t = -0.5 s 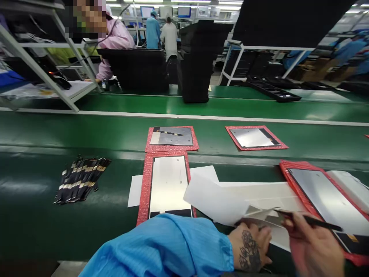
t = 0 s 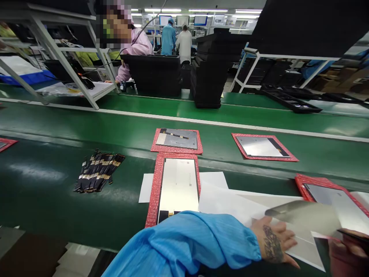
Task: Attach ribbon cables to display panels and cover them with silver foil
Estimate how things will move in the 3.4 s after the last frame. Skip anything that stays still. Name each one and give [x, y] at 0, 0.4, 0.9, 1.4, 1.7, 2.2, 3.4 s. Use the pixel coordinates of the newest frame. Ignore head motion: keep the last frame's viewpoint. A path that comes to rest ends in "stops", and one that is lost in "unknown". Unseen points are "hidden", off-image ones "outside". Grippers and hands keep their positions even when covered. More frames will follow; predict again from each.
black tweezers: [300, 231] [273, 222] [239, 211] [232, 217] [225, 227] stops
silver foil strip: [247, 218] [224, 211] [197, 202] [189, 207] [188, 216] stops
white foil backing sheet: [252, 215] [255, 211] [262, 214] stops

